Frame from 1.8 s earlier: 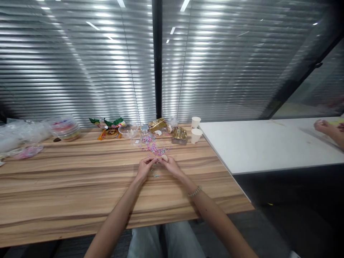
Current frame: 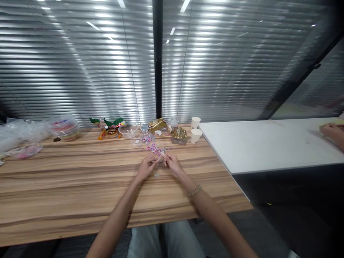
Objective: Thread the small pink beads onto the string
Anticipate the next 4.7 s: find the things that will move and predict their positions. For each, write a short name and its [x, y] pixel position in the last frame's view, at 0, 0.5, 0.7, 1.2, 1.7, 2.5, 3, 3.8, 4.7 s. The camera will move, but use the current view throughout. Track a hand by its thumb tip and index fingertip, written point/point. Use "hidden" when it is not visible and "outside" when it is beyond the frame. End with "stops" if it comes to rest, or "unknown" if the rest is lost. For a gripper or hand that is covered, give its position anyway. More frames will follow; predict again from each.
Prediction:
beige stick-shaped craft piece: [161, 157] [157, 159] [156, 163] [156, 162] [158, 159] stops
left hand: [160, 161]/[161, 162] [156, 157]/[155, 163] [156, 158]/[155, 161] [149, 153]/[150, 155] [157, 160]/[158, 159] [156, 159]/[155, 156] [155, 159]/[155, 161] [155, 159]/[154, 155] [157, 160]/[157, 156]
right hand: [164, 154]/[165, 161] [159, 159]/[159, 165] [160, 163]/[156, 165] [159, 162]/[155, 165] [160, 159]/[159, 159] [163, 157]/[164, 154] stops

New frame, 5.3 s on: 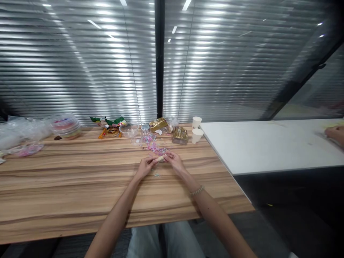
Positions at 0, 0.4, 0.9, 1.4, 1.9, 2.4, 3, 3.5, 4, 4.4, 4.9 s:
beige stick-shaped craft piece: [160, 158] [161, 159] [159, 157] [158, 155] [159, 155] [160, 156] [159, 156] [159, 156] [160, 152] [153, 151] [149, 151]
left hand: [159, 161]/[161, 159] [159, 162]/[160, 163] [157, 160]/[158, 156] [154, 157]/[155, 154] [154, 157]/[155, 159] [153, 156]/[154, 162] [152, 154]/[152, 162] [155, 156]/[154, 163] [154, 155]/[154, 160] [150, 152]/[148, 150] [146, 153]/[145, 148]
right hand: [164, 156]/[165, 154] [164, 156]/[165, 154] [165, 156]/[166, 154] [165, 157]/[166, 153] [166, 155]/[166, 153] [167, 153]/[166, 155] [166, 154]/[165, 155] [167, 153]/[166, 156] [170, 149]/[169, 151] [213, 141]/[211, 141] [235, 147]/[234, 143]

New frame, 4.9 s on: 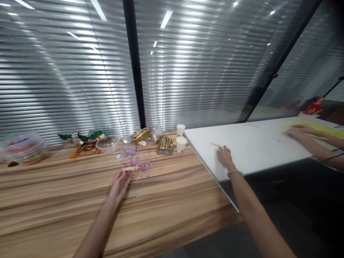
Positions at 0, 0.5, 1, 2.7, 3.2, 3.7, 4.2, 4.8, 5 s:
beige stick-shaped craft piece: [130, 168] [130, 169] [128, 170] outside outside stops
beige stick-shaped craft piece: [216, 145] [215, 140] [213, 140] hidden [125, 189] [131, 185] [134, 185] [140, 175] [141, 173]
left hand: [127, 171]/[126, 166] [126, 172]/[126, 165] [125, 171]/[124, 166] [41, 183]/[51, 179] [139, 176]/[141, 175] [136, 175]/[136, 171] [140, 178]/[139, 175] [133, 172]/[133, 169] [131, 167]/[134, 161]

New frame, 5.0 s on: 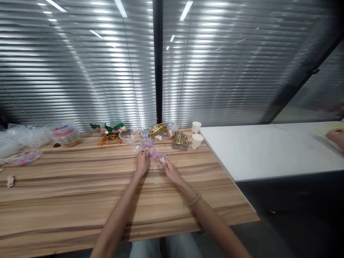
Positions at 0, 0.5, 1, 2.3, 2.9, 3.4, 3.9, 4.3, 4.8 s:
beige stick-shaped craft piece: [163, 161] [162, 162] [163, 165] [162, 163] [158, 171] [163, 165] [158, 167] stops
left hand: [148, 157]/[151, 152] [150, 158]/[149, 159] [157, 167]/[156, 167] [154, 165]/[154, 159] [160, 173]/[160, 165] [159, 168]/[159, 172] [156, 163]/[155, 169] [156, 166]/[157, 169] [153, 163]/[155, 161]
right hand: [162, 162]/[159, 162] [159, 165]/[159, 164] [157, 167]/[156, 166] [161, 165]/[157, 165] [158, 171]/[156, 175] [162, 163]/[162, 169] [158, 167]/[156, 173] [159, 172]/[155, 173] [157, 170]/[155, 175]

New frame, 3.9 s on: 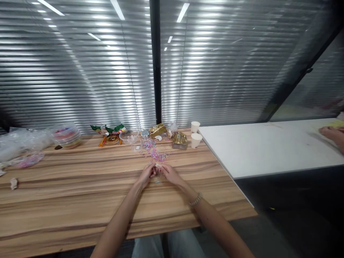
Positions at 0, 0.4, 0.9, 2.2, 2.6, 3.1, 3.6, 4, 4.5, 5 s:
beige stick-shaped craft piece: [159, 166] [158, 168] [157, 168] hidden [167, 161] [166, 164] [165, 164] [166, 164] [166, 163] [160, 167]
left hand: [157, 162]/[156, 168] [157, 165]/[158, 168] [154, 162]/[156, 161] [154, 155]/[154, 154] [156, 162]/[156, 163] [158, 166]/[158, 167] [158, 166]/[158, 167] [156, 164]/[157, 166] [158, 169]/[160, 167] [158, 168]/[157, 162]

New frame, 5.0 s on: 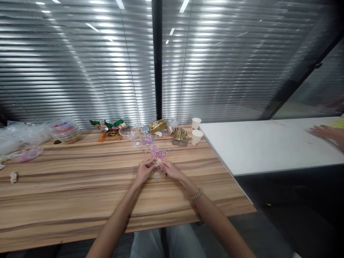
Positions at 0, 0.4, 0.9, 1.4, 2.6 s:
beige stick-shaped craft piece: [160, 163] [158, 169] [164, 157] [157, 165] [157, 164]
left hand: [157, 165]/[156, 158] [160, 171]/[161, 164] [157, 165]/[158, 169] [154, 161]/[156, 162] [156, 165]/[156, 163]
right hand: [159, 162]/[158, 168] [157, 168]/[161, 175] [163, 157]/[163, 162] [159, 165]/[158, 171] [157, 165]/[157, 170]

